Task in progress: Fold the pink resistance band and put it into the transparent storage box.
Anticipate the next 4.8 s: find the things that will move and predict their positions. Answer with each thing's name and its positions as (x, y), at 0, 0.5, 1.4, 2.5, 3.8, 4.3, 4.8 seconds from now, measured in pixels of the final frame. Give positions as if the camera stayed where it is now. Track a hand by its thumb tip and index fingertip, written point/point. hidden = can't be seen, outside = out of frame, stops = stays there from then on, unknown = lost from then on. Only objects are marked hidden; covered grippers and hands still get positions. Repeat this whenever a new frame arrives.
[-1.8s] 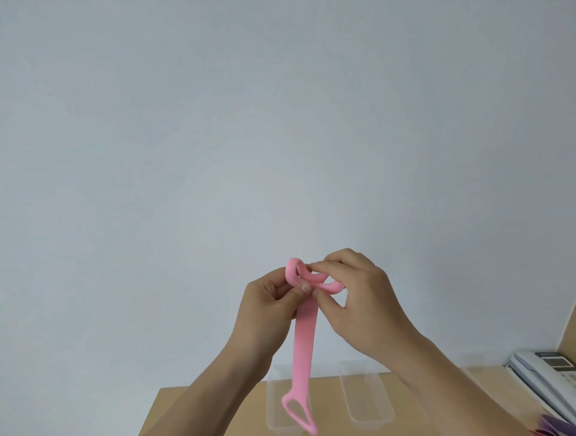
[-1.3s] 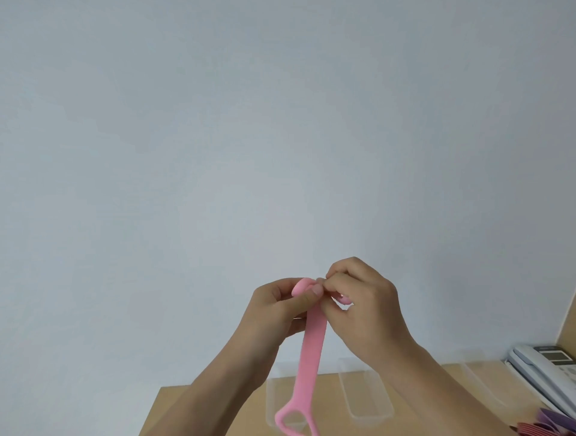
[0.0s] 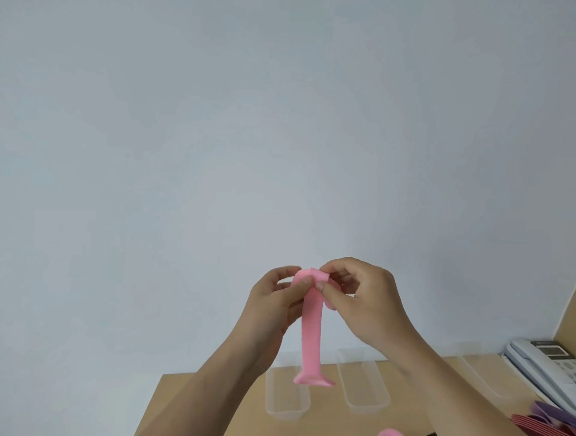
pink resistance band: (311, 319) (318, 337) (317, 327) (322, 326) (313, 326) (316, 326) (314, 321)
left hand: (315, 281)/(307, 273) (316, 282)/(314, 283) (320, 289)/(308, 260) (311, 273)/(330, 291) (319, 297)/(311, 274) (317, 296)/(324, 312) (307, 294)/(315, 312)
right hand: (321, 280)/(318, 277) (324, 287)/(319, 281) (328, 288)/(323, 276) (332, 293)/(323, 286) (317, 292)/(316, 290) (327, 289)/(322, 279) (324, 290)/(321, 278)

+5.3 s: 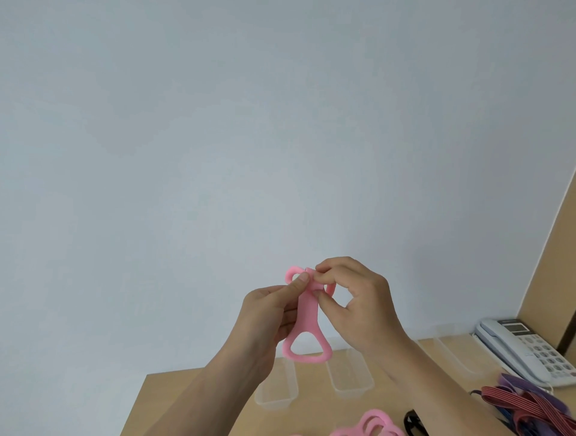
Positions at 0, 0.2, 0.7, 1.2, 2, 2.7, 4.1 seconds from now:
pink resistance band: (308, 309) (309, 308) (305, 311) (303, 308) (288, 315) (271, 323) (224, 389)
left hand: (308, 277)/(317, 292) (310, 282)/(317, 294) (297, 299)/(314, 294) (293, 276)/(318, 295) (281, 313)/(294, 307) (265, 306)/(285, 318) (224, 387)/(228, 379)
right hand: (320, 285)/(316, 282) (321, 283)/(317, 284) (314, 296)/(304, 289) (310, 300)/(299, 287) (290, 305)/(280, 299) (282, 317)/(268, 310) (212, 413)/(225, 381)

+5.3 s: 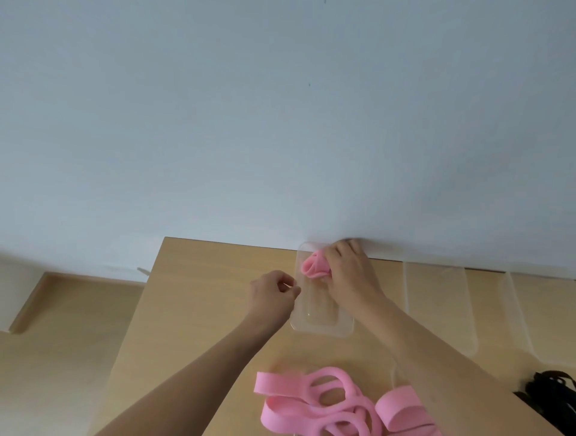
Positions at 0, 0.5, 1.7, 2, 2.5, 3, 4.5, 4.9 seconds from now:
pink resistance band: (315, 265) (320, 269) (326, 287) stops
pink resistance band: (311, 419) (311, 419) outside outside outside outside outside outside
left hand: (294, 288)/(295, 288) (296, 289)/(292, 282) outside/(293, 407) outside outside outside outside outside
right hand: (330, 285)/(327, 271) (326, 289)/(330, 255) outside outside unknown

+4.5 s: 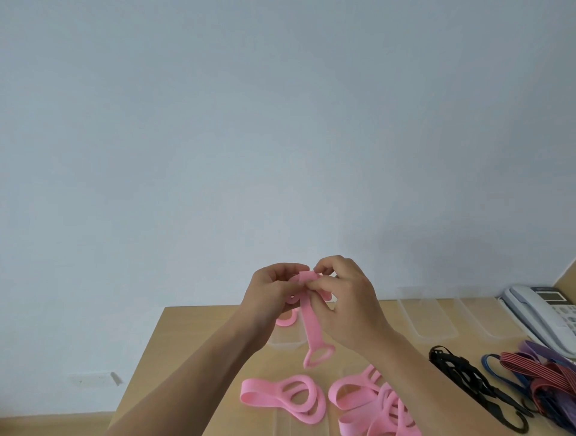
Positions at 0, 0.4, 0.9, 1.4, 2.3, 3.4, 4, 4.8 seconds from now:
pink resistance band: (311, 316) (301, 319) (305, 307) (307, 328) (308, 314) (301, 332) (301, 324) (303, 315)
left hand: (311, 287)/(316, 278) (307, 281)/(310, 271) (308, 276)/(303, 279) (310, 279)/(303, 267) (311, 284)/(314, 298) (309, 303)/(311, 289) (307, 303)/(300, 274) (303, 292)/(304, 281)
right hand: (312, 287)/(301, 288) (314, 282)/(305, 271) (317, 276)/(312, 273) (319, 284)/(311, 277) (317, 279)/(316, 284) (313, 293)/(303, 288) (308, 288)/(309, 286) (316, 287)/(309, 275)

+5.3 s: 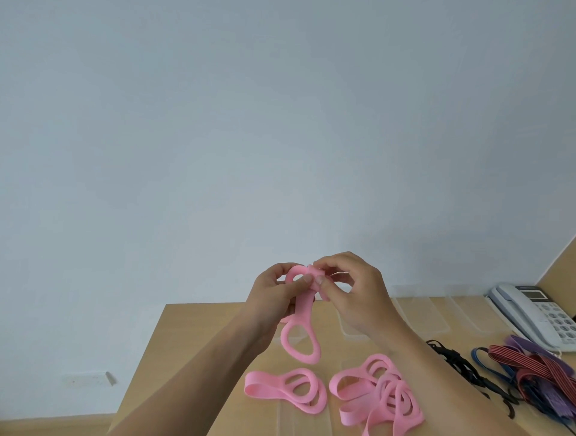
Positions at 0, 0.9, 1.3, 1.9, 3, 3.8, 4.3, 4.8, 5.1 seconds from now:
pink resistance band: (303, 306) (288, 306) (274, 308) (263, 303) (247, 322) (287, 297) (297, 316) (291, 317) (287, 309)
left hand: (311, 277)/(308, 274) (294, 283)/(285, 274) (276, 296)/(271, 274) (261, 276)/(276, 299) (243, 321)/(253, 297) (290, 291)/(297, 293) (298, 318)/(301, 308) (296, 309)/(298, 310) (268, 308)/(264, 309)
right hand: (317, 275)/(313, 267) (300, 299)/(294, 287) (283, 296)/(277, 287) (273, 296)/(268, 285) (257, 308)/(250, 301) (294, 292)/(286, 283) (297, 328)/(291, 302) (295, 326)/(290, 306) (289, 311)/(283, 302)

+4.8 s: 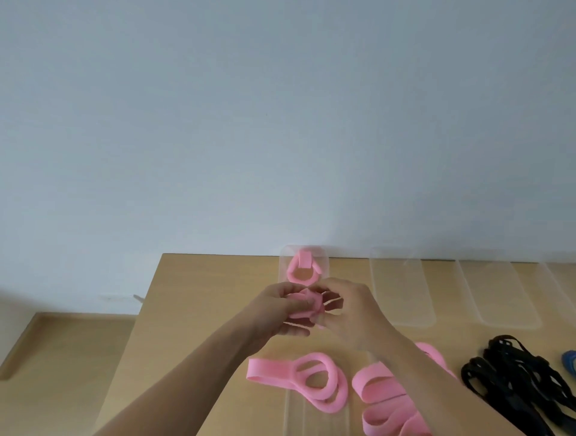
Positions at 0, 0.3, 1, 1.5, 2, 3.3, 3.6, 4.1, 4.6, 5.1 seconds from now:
pink resistance band: (306, 304) (303, 283) (298, 282) (303, 292) stops
pink resistance band: (298, 378) (298, 378) (298, 378) (298, 378) (303, 385) (200, 389) outside outside outside (342, 387)
left hand: (313, 299)/(316, 297) (278, 280)/(273, 276) (279, 292)/(279, 289) (277, 311)/(276, 298) (278, 360)/(280, 339) (226, 353)/(235, 325) (217, 362)/(228, 333) (318, 390)/(352, 372) (333, 341)/(367, 327) (362, 344)/(366, 318)
right hand: (310, 317)/(306, 290) (305, 288)/(297, 276) (303, 290)/(307, 283) (316, 312)/(316, 291) (321, 362)/(321, 360) (294, 317)/(271, 286) (254, 354)/(232, 364) (339, 386)/(321, 384) (371, 342)/(357, 314) (372, 319)/(357, 305)

